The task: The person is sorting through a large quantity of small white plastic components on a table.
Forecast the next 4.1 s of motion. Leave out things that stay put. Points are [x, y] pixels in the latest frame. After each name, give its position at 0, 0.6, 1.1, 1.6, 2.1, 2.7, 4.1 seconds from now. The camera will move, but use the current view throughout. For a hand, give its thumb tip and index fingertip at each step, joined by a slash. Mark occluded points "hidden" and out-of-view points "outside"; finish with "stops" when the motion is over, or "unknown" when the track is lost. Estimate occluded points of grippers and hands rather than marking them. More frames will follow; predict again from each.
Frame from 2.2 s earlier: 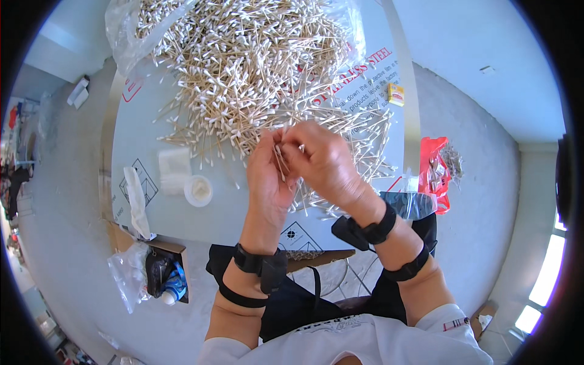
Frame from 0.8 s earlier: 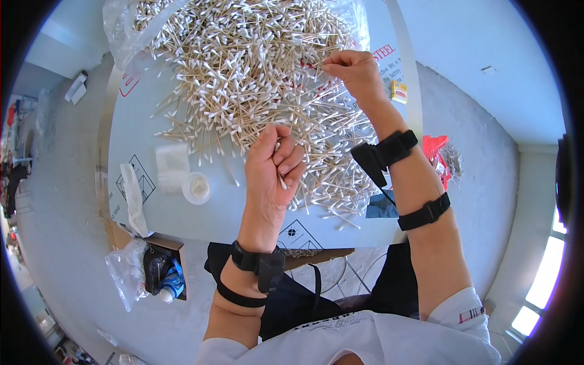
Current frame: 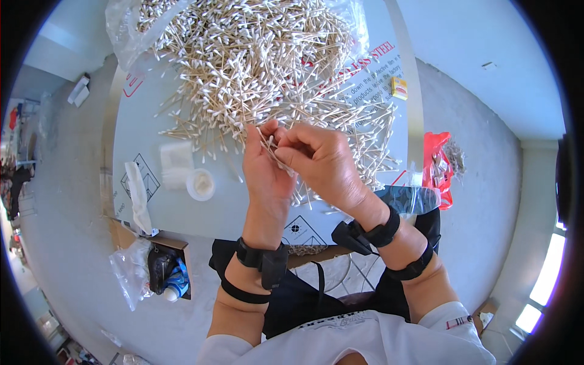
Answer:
small bundle of cotton swabs: [276, 156] [278, 158] [277, 159] [274, 155] [263, 159] [265, 158] [286, 158]
clump of cotton swabs: hidden [318, 32] [285, 52] [269, 108] hidden hidden hidden
left hand: [249, 126]/[271, 124] [262, 127]/[276, 136] [262, 126]/[274, 135] [258, 129]/[272, 134] [239, 134]/[255, 145] [245, 131]/[259, 143] [268, 126]/[284, 138]
right hand: [286, 150]/[288, 150] [322, 42]/[331, 22] [314, 74]/[309, 52] [291, 131]/[276, 109] [316, 78]/[320, 66] [292, 63]/[291, 38] [310, 143]/[313, 139]

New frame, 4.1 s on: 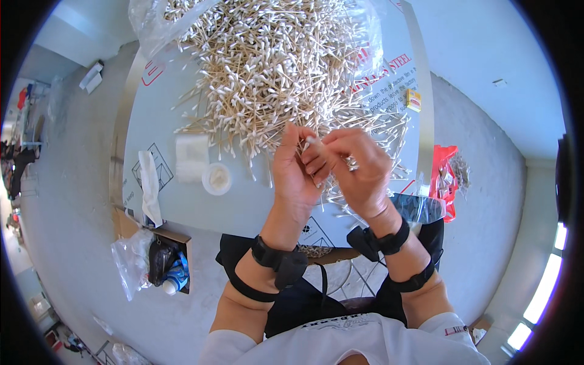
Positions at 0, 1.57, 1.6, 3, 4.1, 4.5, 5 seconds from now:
small bundle of cotton swabs: [305, 160] [288, 155] [286, 155] [284, 149] stops
clump of cotton swabs: hidden hidden hidden hidden [291, 78] [308, 127] hidden
left hand: [290, 127]/[305, 140] [259, 123]/[278, 141] [258, 123]/[277, 140] [270, 123]/[283, 134] [268, 123]/[280, 134] [265, 126]/[281, 139] [267, 128]/[284, 144]
right hand: [331, 147]/[334, 143] [326, 128]/[324, 109] [322, 129]/[319, 111] [350, 109]/[352, 90] [299, 95]/[299, 75] [327, 142]/[321, 129] [275, 75]/[280, 43]

